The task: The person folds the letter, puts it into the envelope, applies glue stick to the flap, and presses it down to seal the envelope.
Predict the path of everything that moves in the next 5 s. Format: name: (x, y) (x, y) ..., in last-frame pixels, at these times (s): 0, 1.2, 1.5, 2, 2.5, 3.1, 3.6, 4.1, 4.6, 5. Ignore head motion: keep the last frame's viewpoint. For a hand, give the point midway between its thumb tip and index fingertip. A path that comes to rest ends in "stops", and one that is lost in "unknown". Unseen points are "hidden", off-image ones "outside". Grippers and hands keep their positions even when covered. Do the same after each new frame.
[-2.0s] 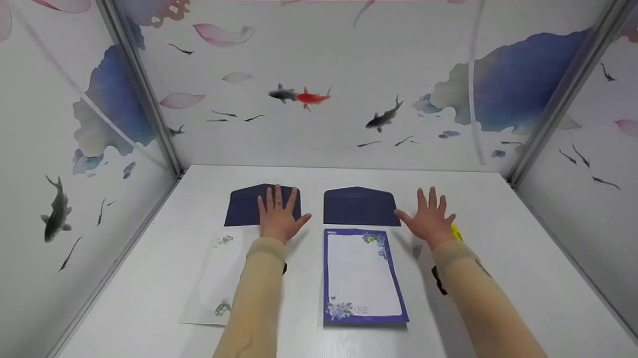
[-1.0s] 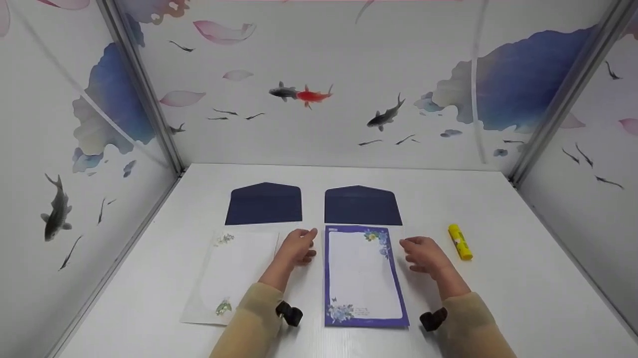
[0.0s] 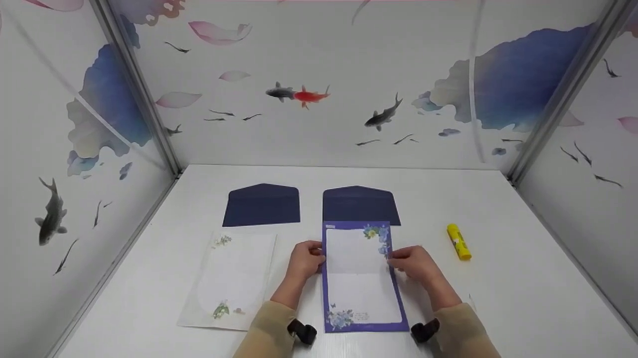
purple-bordered floral letter paper: (360, 273) (360, 261) (360, 261) (361, 265) (361, 272) (361, 274) (362, 270) (362, 269) (353, 273) (354, 275)
left hand: (329, 251) (332, 255) (332, 255) (332, 253) (334, 252) (333, 243) (340, 254) (348, 255) (355, 255) (357, 259)
right hand: (394, 258) (393, 254) (395, 253) (397, 253) (390, 248) (388, 260) (390, 255) (383, 250) (367, 253) (366, 255)

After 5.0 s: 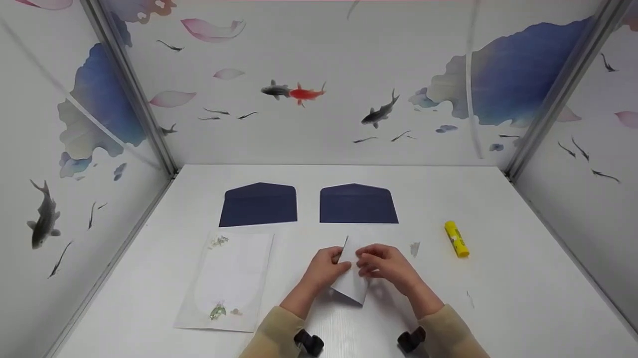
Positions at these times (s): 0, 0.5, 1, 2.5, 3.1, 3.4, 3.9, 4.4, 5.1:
purple-bordered floral letter paper: (352, 273) (354, 270) (357, 243) (356, 246) (357, 251) (358, 253) (359, 254) (359, 255) (363, 273)
left hand: (355, 257) (353, 255) (354, 252) (342, 255) (339, 259) (340, 260) (341, 261) (340, 260) (349, 263)
right hand: (363, 254) (369, 260) (377, 246) (380, 263) (382, 253) (385, 254) (384, 256) (384, 258) (374, 263)

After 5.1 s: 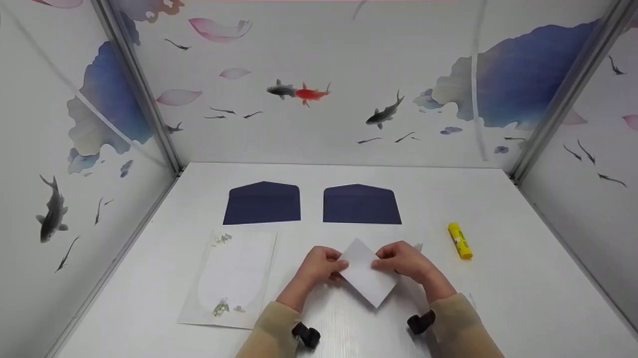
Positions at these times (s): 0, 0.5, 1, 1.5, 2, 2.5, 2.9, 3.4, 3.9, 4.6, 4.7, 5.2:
purple-bordered floral letter paper: (366, 272) (369, 260) (374, 268) (373, 271) (375, 269) (386, 257) (393, 253) (391, 239) (386, 233) stops
dark blue envelope: (361, 204) (361, 204) (361, 204) (361, 207) (361, 216) (359, 227) (361, 249) (374, 276) stops
left hand: (352, 263) (354, 237) (348, 216) (348, 223) (349, 229) (347, 245) (347, 265) (353, 291) (354, 291) (358, 278) stops
right hand: (376, 263) (384, 257) (386, 261) (385, 264) (386, 262) (399, 254) (405, 247) (403, 236) (399, 234) stops

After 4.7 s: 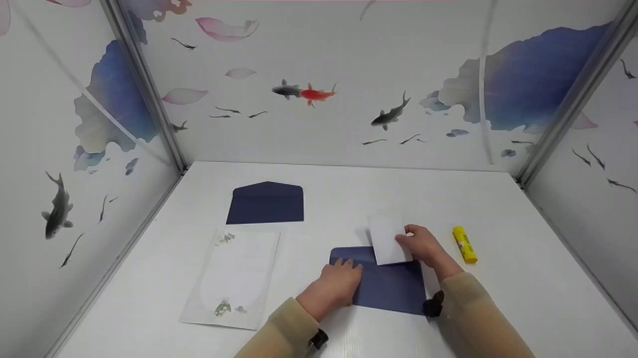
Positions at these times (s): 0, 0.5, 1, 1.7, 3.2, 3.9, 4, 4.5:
purple-bordered floral letter paper: (390, 239) (390, 238) (388, 238) (375, 252) hidden hidden hidden hidden
right hand: (401, 238) (401, 237) (401, 238) (388, 244) (382, 266) (380, 262) (381, 263) (381, 274)

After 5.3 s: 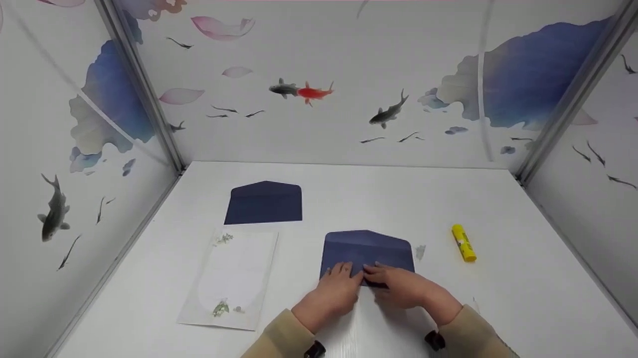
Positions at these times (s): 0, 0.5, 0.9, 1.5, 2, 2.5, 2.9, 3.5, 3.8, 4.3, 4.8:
yellow glue stick: (465, 244) (465, 244) (465, 244) (465, 244) (465, 244) (464, 244) (463, 245) (435, 232) (411, 232) (385, 245) (374, 254)
yellow glue stick cap: (458, 229) (458, 229) (458, 229) (458, 229) (458, 229) (457, 230) (457, 230) (432, 215) (410, 215) (384, 226) (372, 235)
right hand: (374, 286) (373, 273) (373, 272) (400, 240) (456, 223) (467, 240) (467, 241) (437, 227) (414, 224) (386, 238) (375, 247)

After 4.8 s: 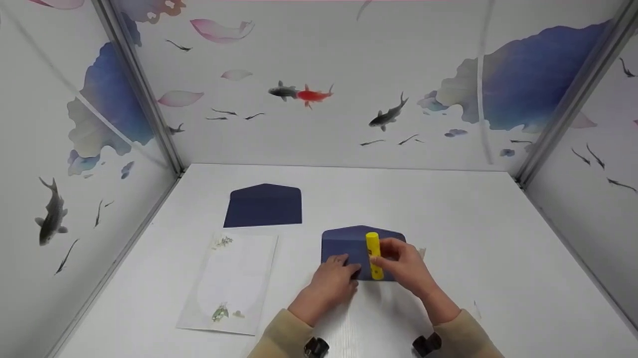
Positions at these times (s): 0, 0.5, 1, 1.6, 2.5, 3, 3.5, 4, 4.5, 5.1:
yellow glue stick cap: (373, 239) (363, 247) (359, 253) (359, 256) (320, 241) (305, 248) (301, 256) stops
left hand: (363, 274) (368, 246) (369, 253) (368, 255) (329, 240) (314, 249) (307, 257) (306, 254) (366, 251) (380, 264)
right hand: (376, 250) (373, 259) (371, 264) (371, 266) (376, 262) (375, 261) (375, 262) (375, 261) (378, 246) (377, 246)

